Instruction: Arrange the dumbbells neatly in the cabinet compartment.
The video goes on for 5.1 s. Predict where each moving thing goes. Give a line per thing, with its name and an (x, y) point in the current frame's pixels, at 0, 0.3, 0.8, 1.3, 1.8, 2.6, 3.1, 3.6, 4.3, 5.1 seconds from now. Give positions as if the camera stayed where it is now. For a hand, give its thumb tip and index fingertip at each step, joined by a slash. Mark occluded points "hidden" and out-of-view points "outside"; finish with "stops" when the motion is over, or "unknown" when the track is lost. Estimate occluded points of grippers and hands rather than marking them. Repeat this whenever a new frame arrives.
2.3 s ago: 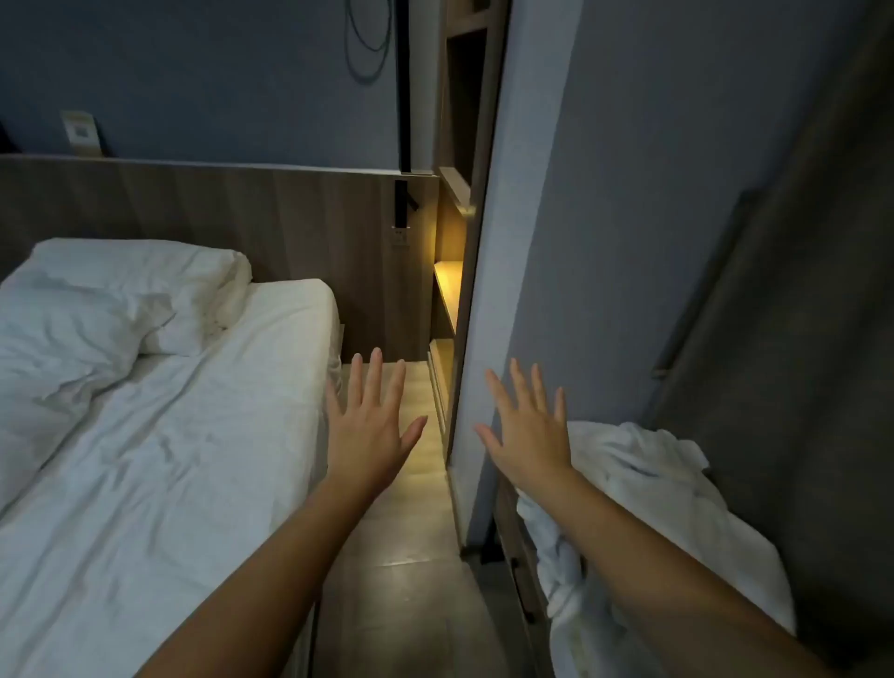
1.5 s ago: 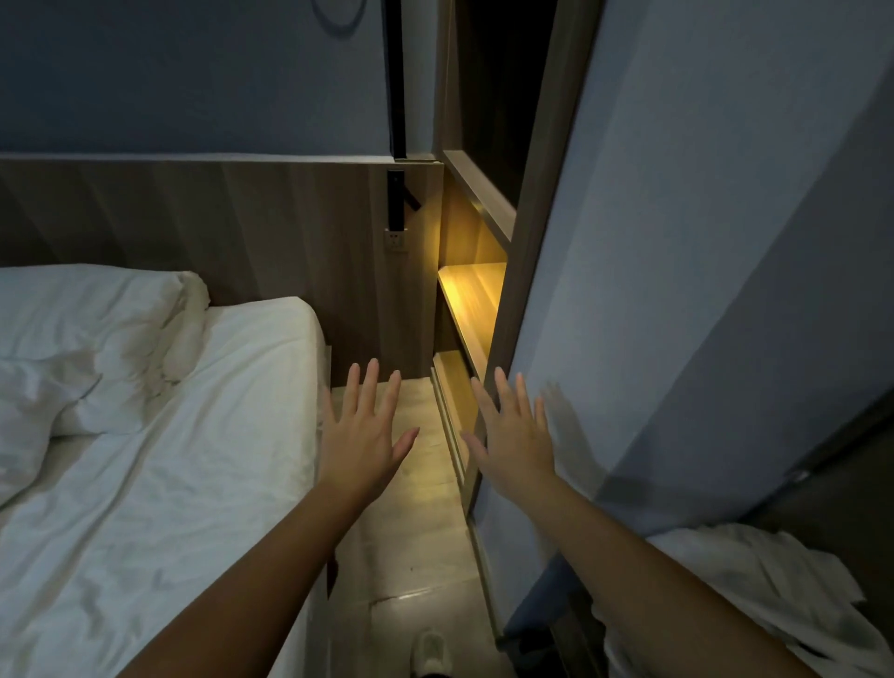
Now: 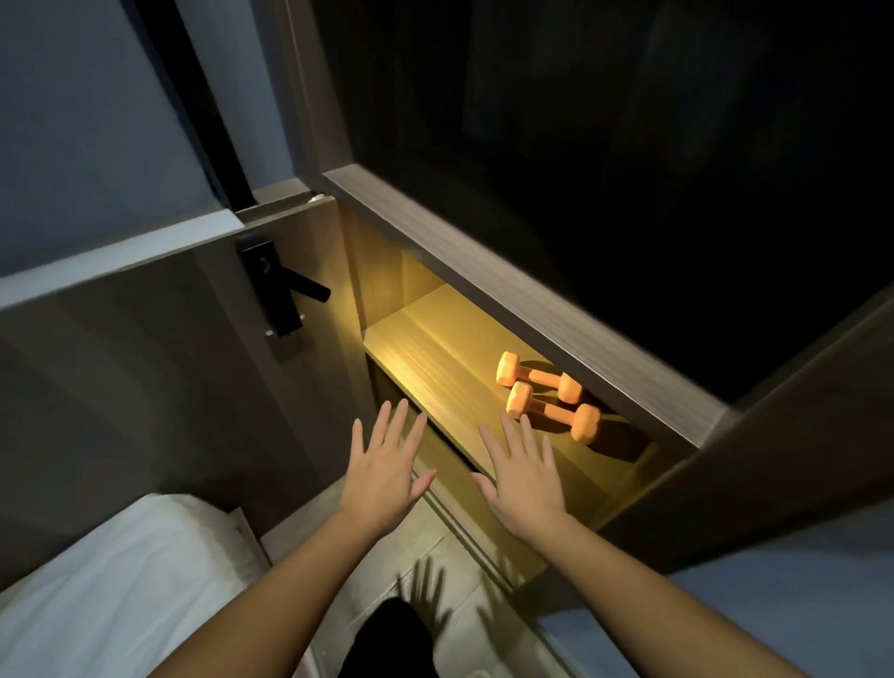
pink dumbbell: (538, 377) (538, 377) (538, 377) (538, 377) (538, 377) (519, 381) (509, 372) (469, 344) (445, 323) (434, 300)
pink dumbbell: (553, 412) (553, 412) (553, 412) (553, 412) (553, 412) (552, 420) (555, 422) (542, 407) (504, 373) (497, 364)
left hand: (432, 467)/(413, 427) (429, 431)/(428, 386) (417, 441)/(432, 404) (424, 431)/(440, 397) (499, 380)/(523, 355) (496, 412)/(525, 377) (499, 407)/(512, 382) (459, 374)/(465, 354) (441, 352)/(445, 329) (431, 323)/(435, 297)
right hand: (470, 465)/(483, 413) (468, 425)/(491, 387) (452, 457)/(479, 428) (455, 454)/(483, 431) (508, 400)/(537, 381) (507, 422)/(527, 398) (513, 423)/(532, 401) (504, 418)/(518, 401) (467, 387)/(485, 375) (460, 380)/(479, 366)

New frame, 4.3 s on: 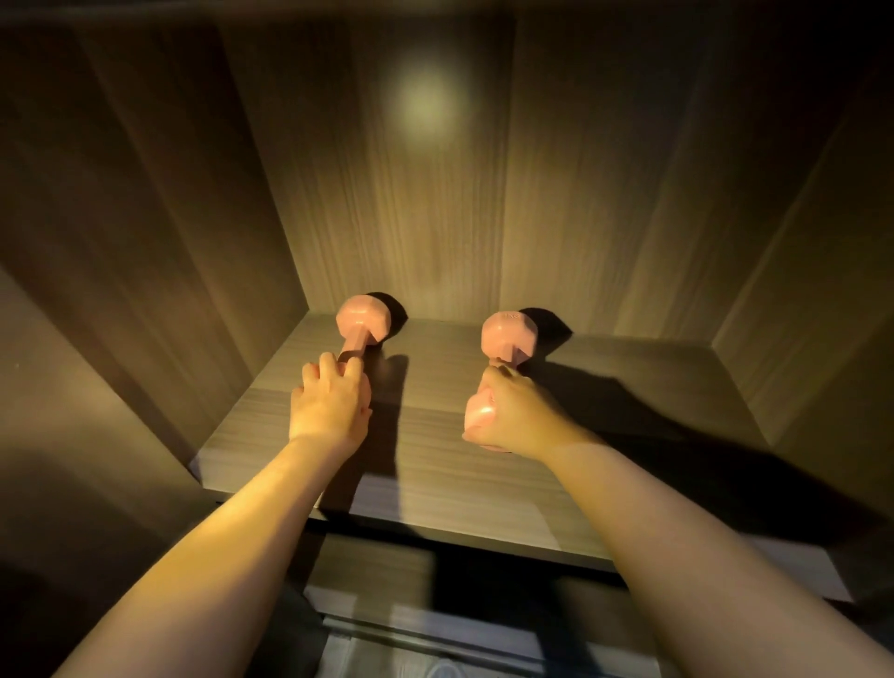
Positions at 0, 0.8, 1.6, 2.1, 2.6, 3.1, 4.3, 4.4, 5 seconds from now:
pink dumbbell: (353, 350) (306, 327) (300, 323) (290, 327) stops
pink dumbbell: (500, 375) (476, 369) (473, 366) (473, 366) (480, 370) (418, 362) (345, 335) stops
left hand: (370, 409)/(354, 366) (320, 374)/(302, 329) (300, 369)/(287, 327) (310, 379)/(294, 318) (466, 413)/(477, 369) (424, 406)/(408, 373) (333, 379)/(346, 346) (336, 370)/(345, 339) (353, 383)/(343, 336)
right hand: (465, 434)/(482, 394) (443, 432)/(458, 387) (440, 429)/(453, 384) (439, 431)/(445, 369) (498, 427)/(503, 398) (432, 416)/(438, 387) (439, 429)/(441, 393) stops

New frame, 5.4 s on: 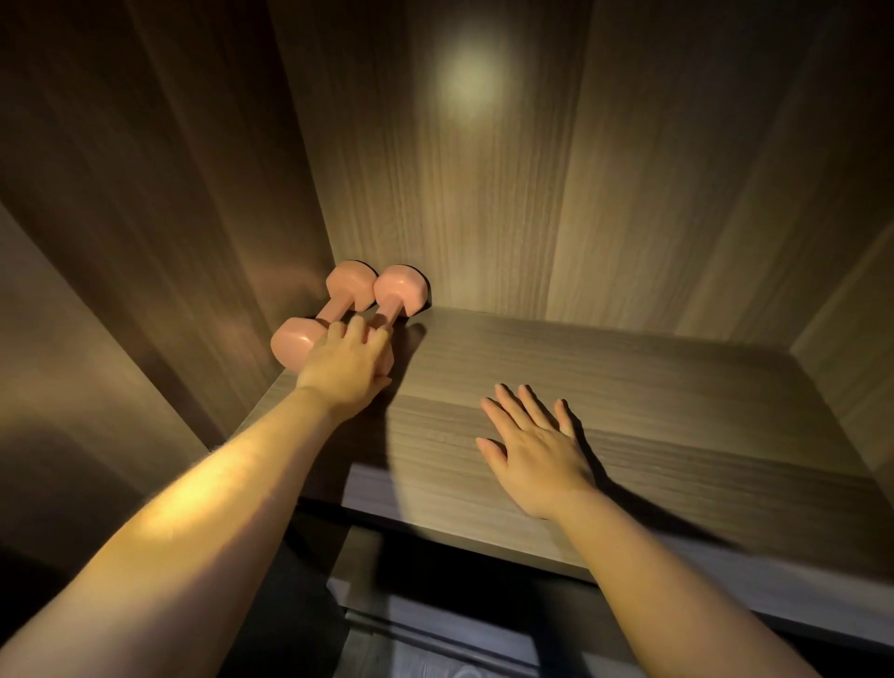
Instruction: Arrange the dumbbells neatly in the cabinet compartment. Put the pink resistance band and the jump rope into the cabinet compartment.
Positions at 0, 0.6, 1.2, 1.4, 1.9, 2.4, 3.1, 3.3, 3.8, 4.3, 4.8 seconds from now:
left hand: (390, 378)/(384, 329) (387, 378)/(378, 337) (400, 379)/(377, 303) (428, 408)/(403, 340) (551, 583)/(528, 489) (565, 571)/(536, 485) outside unknown
right hand: (482, 432)/(485, 390) (481, 432)/(484, 391) (500, 426)/(504, 383) (541, 452)/(542, 402) (655, 605)/(655, 523) (692, 590)/(683, 516) outside unknown

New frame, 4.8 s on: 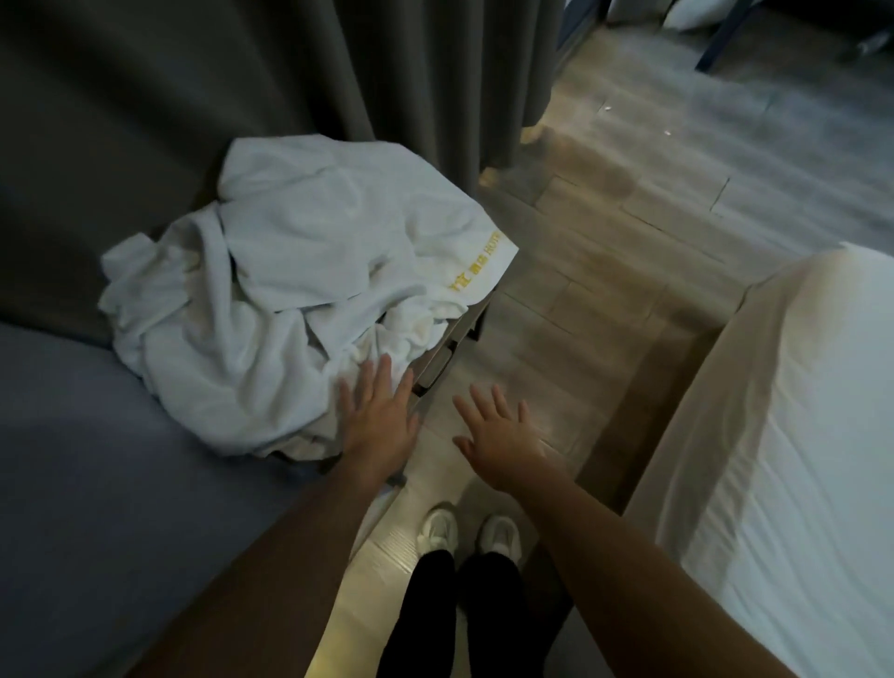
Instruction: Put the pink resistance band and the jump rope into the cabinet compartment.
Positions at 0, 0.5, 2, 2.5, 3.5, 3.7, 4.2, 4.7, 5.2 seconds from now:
wooden nightstand drawer: (440, 359) (440, 359) (492, 416) stops
pink resistance band with heart handles: hidden hidden (498, 350) (498, 350) (504, 344) (503, 336) (492, 390) (411, 651) outside
pink resistance band with heart handles: hidden hidden (528, 355) (528, 355) (532, 350) (527, 344) (539, 383) (511, 509) outside
left hand: (419, 406)/(407, 360) (404, 405)/(401, 363) (402, 408)/(401, 368) (428, 420)/(422, 380) (513, 361)/(509, 358) (506, 365)/(505, 368) (481, 390)/(488, 395) (402, 663)/(411, 670) outside
right hand: (456, 433)/(459, 390) (431, 405)/(427, 374) (538, 455)/(547, 451) (555, 440)/(580, 405) (537, 363)/(532, 366) (530, 364)/(526, 363) (548, 385)/(536, 393) (534, 504)/(516, 516) outside

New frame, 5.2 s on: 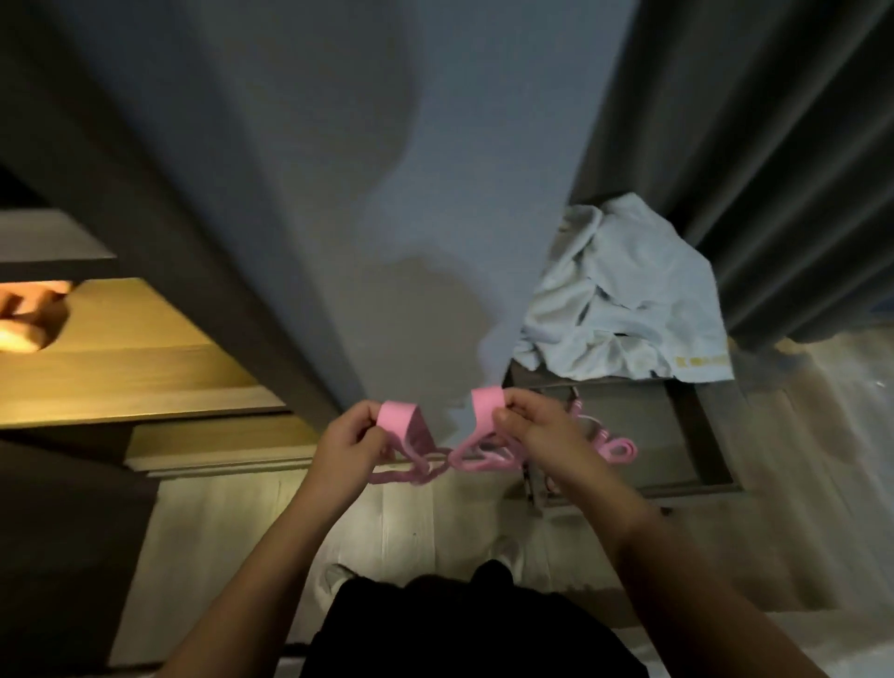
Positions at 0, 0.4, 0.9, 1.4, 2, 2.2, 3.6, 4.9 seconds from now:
pink resistance band with heart handles: (402, 436) (164, 477) (26, 478) (33, 482) (2, 564) outside (14, 548) (44, 544)
pink resistance band with heart handles: (486, 431) (281, 436) (141, 434) (125, 448) (102, 529) (91, 540) (126, 513) (104, 542)
left hand: (378, 435)/(397, 431) (151, 477)/(171, 471) (7, 490)/(26, 483) (22, 489)/(33, 481) outside outside outside/(13, 508) (25, 524)/(41, 515)
right hand: (499, 419)/(481, 413) (292, 424)/(263, 426) (135, 419)/(112, 426) (112, 446)/(97, 449) (58, 530)/(67, 526) (47, 538)/(47, 514) (75, 495)/(72, 501) (60, 524)/(66, 498)

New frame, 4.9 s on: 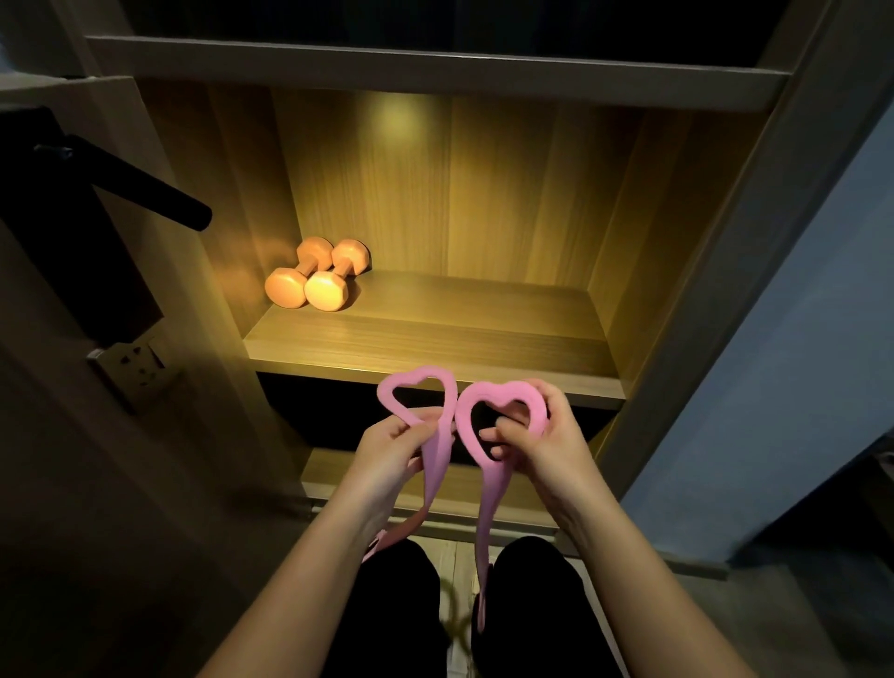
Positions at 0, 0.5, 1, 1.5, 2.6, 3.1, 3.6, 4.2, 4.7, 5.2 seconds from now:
pink resistance band with heart handles: (433, 461) (454, 484) (451, 492) (436, 455) (469, 420) (468, 433) (491, 384) (477, 365) (471, 382) (456, 408)
pink resistance band with heart handles: (493, 482) (488, 484) (476, 492) (455, 452) (478, 420) (477, 433) (497, 377) (483, 365) (475, 385) (460, 411)
left hand: (433, 422)/(449, 416) (451, 454)/(460, 409) (472, 437)/(480, 406) (461, 363)/(468, 355) (493, 302)/(488, 290) (497, 298)/(497, 297) (522, 377)/(513, 360) (484, 383)/(472, 367) (430, 435)/(421, 417) (384, 470)/(379, 453)
right hand: (494, 422)/(507, 390) (501, 390)/(483, 386) (498, 395)/(475, 395) (500, 358)/(503, 340) (504, 306)/(503, 296) (503, 313)/(502, 315) (538, 271)/(542, 280) (559, 251)/(562, 263) (578, 293)/(581, 305) (583, 337)/(587, 349)

